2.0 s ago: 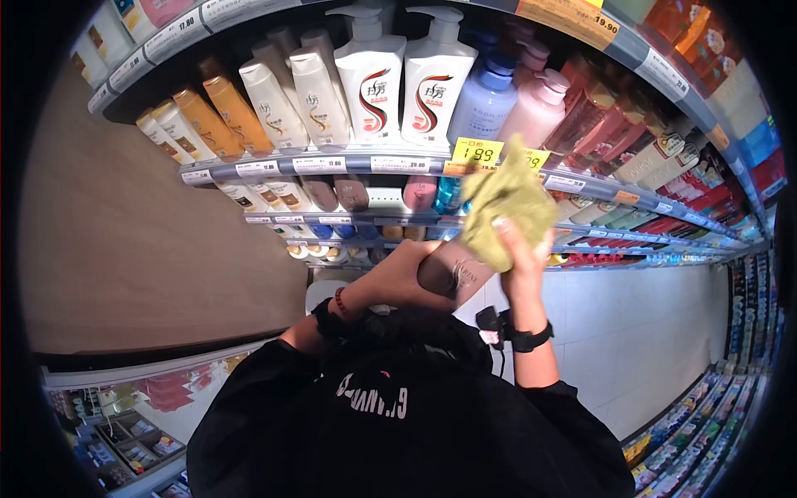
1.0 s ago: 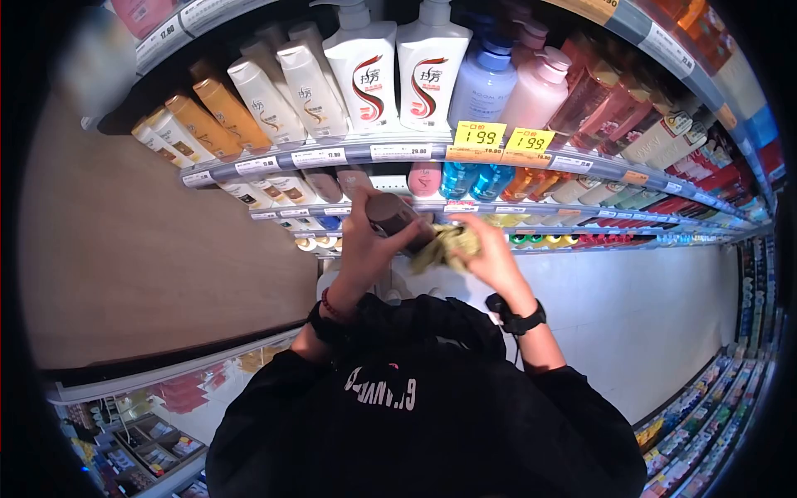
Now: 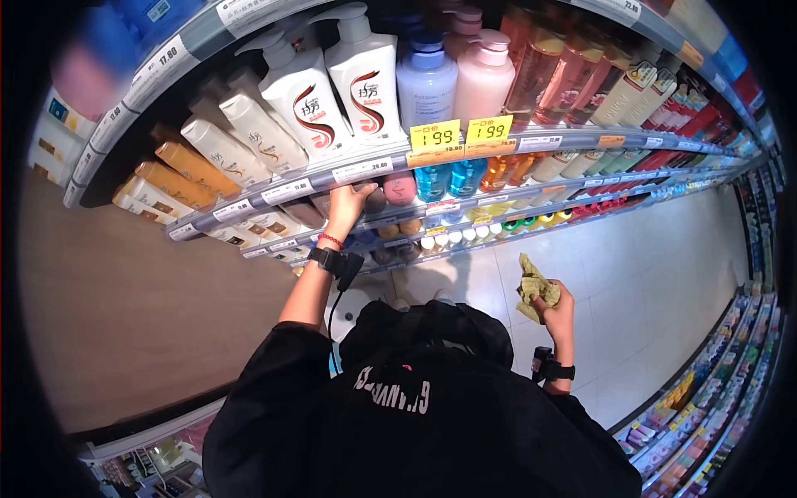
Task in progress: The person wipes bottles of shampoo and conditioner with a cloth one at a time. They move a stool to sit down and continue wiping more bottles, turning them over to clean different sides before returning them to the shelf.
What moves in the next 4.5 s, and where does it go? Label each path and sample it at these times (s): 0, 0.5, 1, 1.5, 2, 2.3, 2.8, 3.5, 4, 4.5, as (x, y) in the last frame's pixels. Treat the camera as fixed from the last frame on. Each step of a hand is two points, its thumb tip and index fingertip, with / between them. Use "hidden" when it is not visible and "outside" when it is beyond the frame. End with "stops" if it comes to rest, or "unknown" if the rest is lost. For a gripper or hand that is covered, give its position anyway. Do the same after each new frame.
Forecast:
green cleaning cloth: (536, 293) (525, 283) (519, 286) (549, 287) (360, 297) (384, 278) (389, 283) (412, 237) (403, 272) (450, 202)
brown shampoo bottle: (323, 208) (326, 207) (328, 206) (320, 216) (317, 264) (329, 272) (333, 267) (307, 274) (341, 264) (437, 220)
left hand: (376, 186)/(366, 171) (353, 191)/(345, 182) (330, 187)/(302, 181) (329, 206)/(315, 205) (331, 242)/(310, 239) (341, 250)/(314, 244) (361, 246)/(336, 234) (255, 267)/(253, 237) (360, 247)/(342, 227) (428, 289)/(413, 228)
right hand: (536, 297)/(542, 286) (527, 290)/(530, 277) (519, 293)/(521, 261) (562, 308)/(557, 233) (394, 279)/(357, 253) (395, 272)/(402, 206) (390, 281)/(373, 223) (417, 261)/(393, 241) (406, 268)/(398, 214) (431, 216)/(437, 178)

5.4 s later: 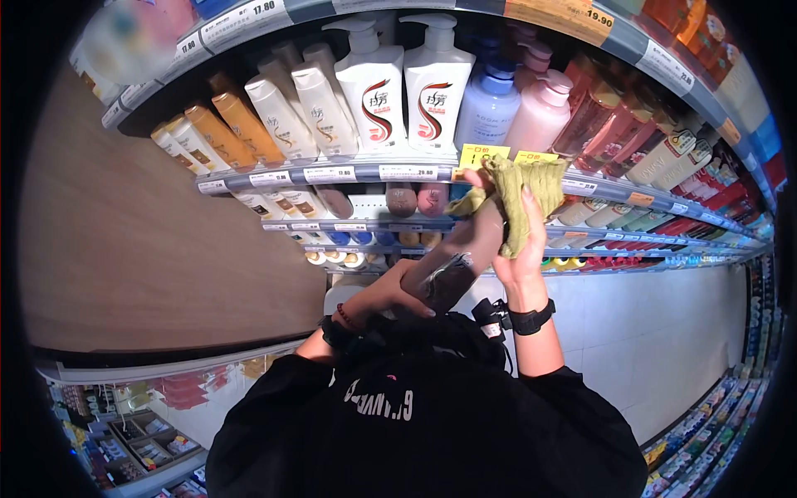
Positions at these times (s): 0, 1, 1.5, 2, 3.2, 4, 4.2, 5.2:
green cleaning cloth: (521, 193) (421, 271) (537, 280) (541, 304) (531, 286) (525, 268) (484, 305) (445, 321)
brown shampoo bottle: (467, 249) (393, 245) (372, 203) (379, 199) (371, 199) stops
brown shampoo bottle: (333, 200) (333, 200) (333, 200) hidden (334, 200) (323, 212) (313, 235) (395, 240)
left hand: (430, 318)/(444, 284) (411, 259)/(393, 236) (377, 212)/(364, 192) (374, 195)/(365, 180) (329, 189)/(312, 187) (317, 204)/(300, 201) (300, 228)/(283, 221) (317, 190)/(355, 173)
right hand: (517, 189)/(489, 164) (430, 273)/(429, 246) (537, 296)/(543, 288) (540, 317)/(547, 311) (531, 303)/(538, 292) (543, 302)/(561, 282) (520, 308)/(536, 295) (459, 319)/(405, 253)

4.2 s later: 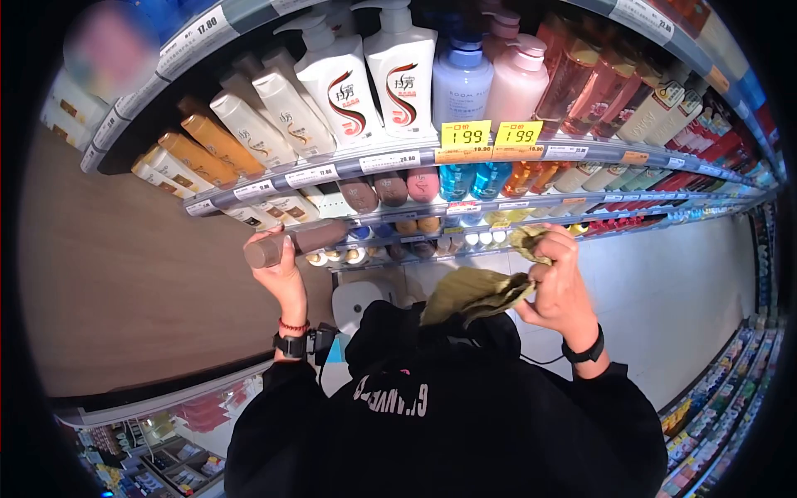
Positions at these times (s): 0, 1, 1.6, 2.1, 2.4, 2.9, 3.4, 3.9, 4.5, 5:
green cleaning cloth: (483, 289) (444, 311) (422, 274) (441, 237) (503, 190) (475, 179) (416, 256) (415, 270) (536, 262) (545, 286)
brown shampoo bottle: (299, 242) (363, 237) (388, 235) (469, 207) (462, 252) (446, 254) (421, 218) (382, 252) (320, 207) (326, 202)
left hand: (288, 236)/(270, 231) (288, 198)/(327, 173) (411, 233)/(381, 203) (443, 301)/(427, 226) (426, 319)/(447, 243) (454, 306)/(438, 235) (394, 272)/(396, 215) (398, 267)/(385, 238) (327, 216)/(315, 197) (328, 202)/(319, 184)
right hand: (522, 287)/(535, 273) (457, 308)/(395, 246) (415, 267)/(416, 204) (459, 239)/(463, 185) (509, 205)/(495, 153) (469, 187)/(482, 161) (412, 256)/(426, 215) (407, 279)/(394, 245) (540, 267)/(543, 249) (549, 289)/(553, 275)

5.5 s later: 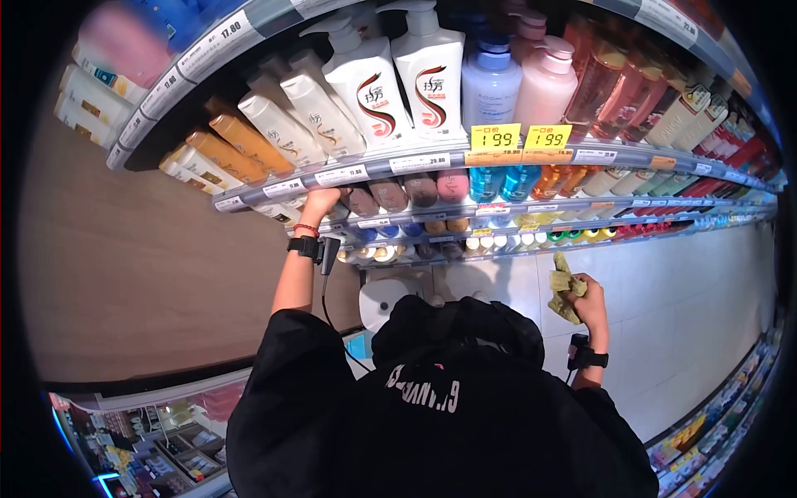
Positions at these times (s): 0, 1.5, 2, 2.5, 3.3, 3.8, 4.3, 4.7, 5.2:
green cleaning cloth: (565, 290) (451, 284) (478, 353) (472, 346) (459, 347) (465, 350) (448, 331) (443, 337) (460, 325)
white plastic stool: (387, 305) (387, 305) (387, 305) (384, 305) (424, 336) (448, 355) (441, 348) (446, 353) (441, 342)
left hand: (352, 190)/(347, 178) (363, 338)/(364, 338) (388, 328)/(388, 318) (392, 312)/(387, 310) (437, 344)/(429, 345) (454, 367)/(453, 367) (437, 338)/(439, 333) (435, 347)/(434, 340) (431, 297)/(430, 301)
right hand: (568, 294)/(572, 280) (452, 280)/(453, 274) (480, 351)/(487, 347) (474, 344)/(480, 341) (461, 347)/(465, 343) (468, 350)/(472, 346) (451, 334)/(453, 328) (445, 336)/(448, 332) (462, 322)/(462, 319)

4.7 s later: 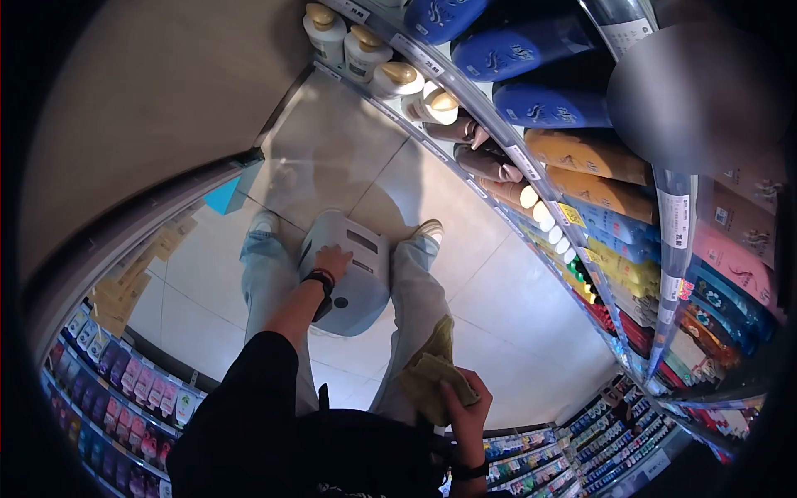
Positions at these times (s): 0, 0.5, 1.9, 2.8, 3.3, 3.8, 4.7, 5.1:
green cleaning cloth: (435, 376) (459, 350) (590, 385) (438, 231) (453, 222) (453, 219) (445, 227) (453, 229)
white plastic stool: (345, 276) (359, 254) stops
left hand: (343, 273)/(346, 259) (423, 234)/(410, 231) (445, 328)/(447, 322) (475, 150)/(465, 133) (473, 153)/(484, 138) (448, 188)/(461, 160) (292, 362)/(316, 357) (286, 365)/(312, 360)
right hand: (444, 384)/(448, 371) (468, 349)/(466, 340) (583, 377)/(592, 356) (455, 214)/(450, 208) (458, 220)/(461, 214) (457, 221)/(459, 216) (443, 235)/(450, 228) (452, 237)/(455, 229)

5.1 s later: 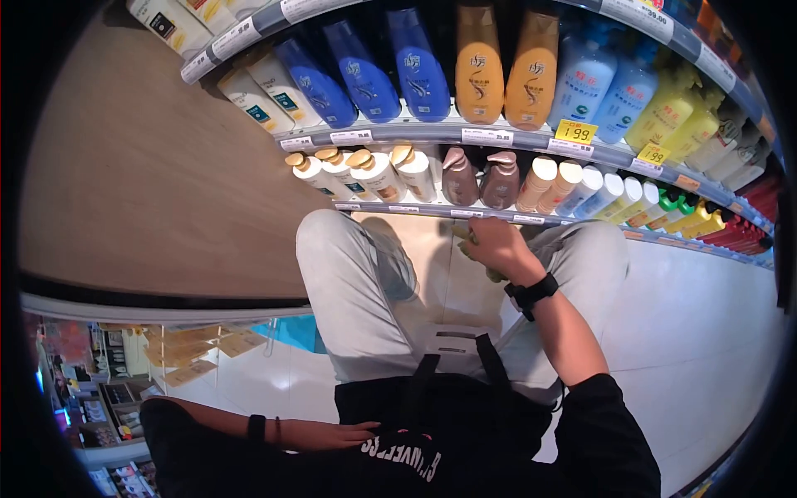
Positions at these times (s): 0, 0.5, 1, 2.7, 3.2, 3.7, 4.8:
green cleaning cloth: (468, 237) (472, 236) (472, 212) (466, 200) (464, 198) (456, 188) (493, 204)
left hand: (342, 448)/(374, 442) (416, 228)/(414, 205) (468, 185)/(468, 200) (449, 220)/(448, 216) (446, 216)/(446, 213) (463, 188)/(451, 188) (445, 182)/(437, 173)
right hand: (471, 244)/(474, 236) (456, 217)/(468, 214) (476, 183)/(479, 183) (421, 484)/outside (430, 394)/(401, 384) (482, 182)/(478, 190) (522, 166)/(512, 176)

